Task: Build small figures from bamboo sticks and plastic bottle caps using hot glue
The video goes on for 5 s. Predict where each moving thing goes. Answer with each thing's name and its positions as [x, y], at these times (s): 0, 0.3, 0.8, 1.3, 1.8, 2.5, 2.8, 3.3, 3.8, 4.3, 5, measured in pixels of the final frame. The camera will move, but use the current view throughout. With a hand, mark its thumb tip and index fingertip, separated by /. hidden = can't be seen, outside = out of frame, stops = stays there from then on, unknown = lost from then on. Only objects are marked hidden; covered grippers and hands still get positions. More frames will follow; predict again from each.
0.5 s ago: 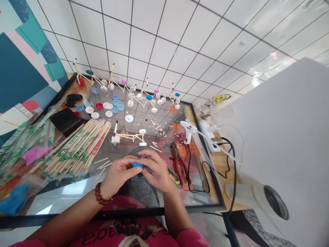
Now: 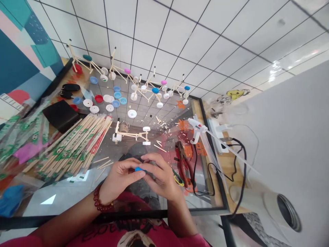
small blue clay piece: [139, 169] [143, 163] [142, 160] [143, 160] [143, 162] [145, 164] [144, 164] [147, 154] [149, 131] [151, 128] [155, 127]
left hand: [147, 171]/[146, 170] [139, 156]/[144, 158] [140, 161]/[137, 159] [142, 163]/[139, 154] [142, 164]/[138, 159] [144, 169]/[139, 160] [142, 166]/[139, 162] [143, 160]/[138, 154] [143, 156]/[136, 146] [147, 134]/[138, 134] [141, 129]/[139, 135]
right hand: [142, 171]/[137, 166] [143, 165]/[142, 159] [140, 167]/[139, 156] [139, 162]/[139, 154] [138, 167]/[138, 157] [142, 171]/[141, 159] [141, 170]/[139, 160] [142, 158]/[144, 152] [146, 136]/[147, 130] [147, 131]/[148, 125] [150, 131]/[152, 125]

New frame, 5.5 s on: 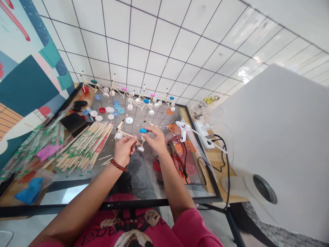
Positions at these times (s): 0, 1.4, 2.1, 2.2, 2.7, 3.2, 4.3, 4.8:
small blue clay piece: [143, 130] [136, 137] stops
left hand: [139, 135]/[135, 139] [135, 133]/[132, 138] [133, 133]/[133, 138] [134, 132]/[133, 138] [141, 133]/[133, 141] [140, 133]/[133, 141] [133, 132]/[132, 139] [133, 131]/[132, 139]
right hand: [141, 133]/[141, 131] [133, 139]/[135, 138] [134, 139]/[135, 137] [134, 139]/[135, 137] [138, 140]/[135, 137] [135, 139]/[135, 138] [135, 135]/[134, 133] [134, 133]/[134, 136]

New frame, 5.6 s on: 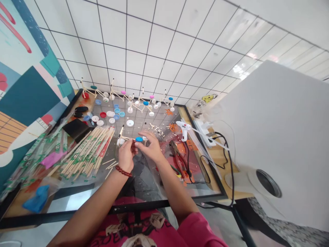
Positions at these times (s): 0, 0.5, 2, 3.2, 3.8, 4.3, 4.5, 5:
left hand: [134, 134]/[134, 142] [135, 135]/[135, 142] [140, 136]/[137, 142] [140, 139]/[138, 143] [140, 143]/[142, 140] [139, 141]/[142, 139] stops
right hand: [133, 144]/[136, 135] [133, 145]/[136, 135] [137, 143]/[137, 139] [138, 142]/[138, 139] stops

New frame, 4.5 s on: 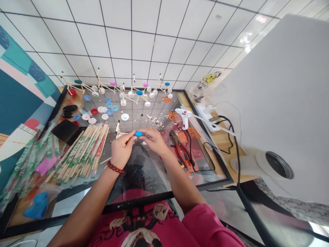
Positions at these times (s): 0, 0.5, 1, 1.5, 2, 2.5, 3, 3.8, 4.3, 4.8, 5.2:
left hand: [134, 136]/[137, 133] [133, 136]/[138, 133] [132, 142]/[132, 134] [133, 139]/[137, 134] [132, 143]/[134, 138] [115, 148]/[117, 144] [126, 136]/[117, 121] [133, 136]/[137, 133] [139, 140]/[139, 132] [140, 139]/[134, 127] [136, 135]/[140, 129]

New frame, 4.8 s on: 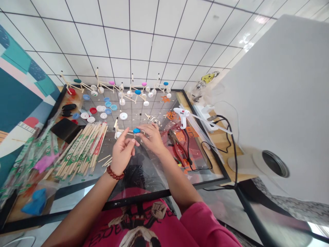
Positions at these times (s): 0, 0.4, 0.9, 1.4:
left hand: [138, 138]/[132, 125] [134, 133]/[138, 128] [134, 132]/[137, 129] [134, 133]/[135, 128]

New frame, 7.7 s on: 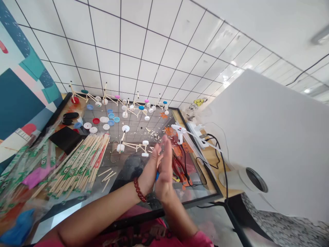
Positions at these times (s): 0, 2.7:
left hand: [156, 146]/[165, 142] [150, 143]/[162, 140]
right hand: [163, 179]/[168, 143] [155, 180]/[167, 145]

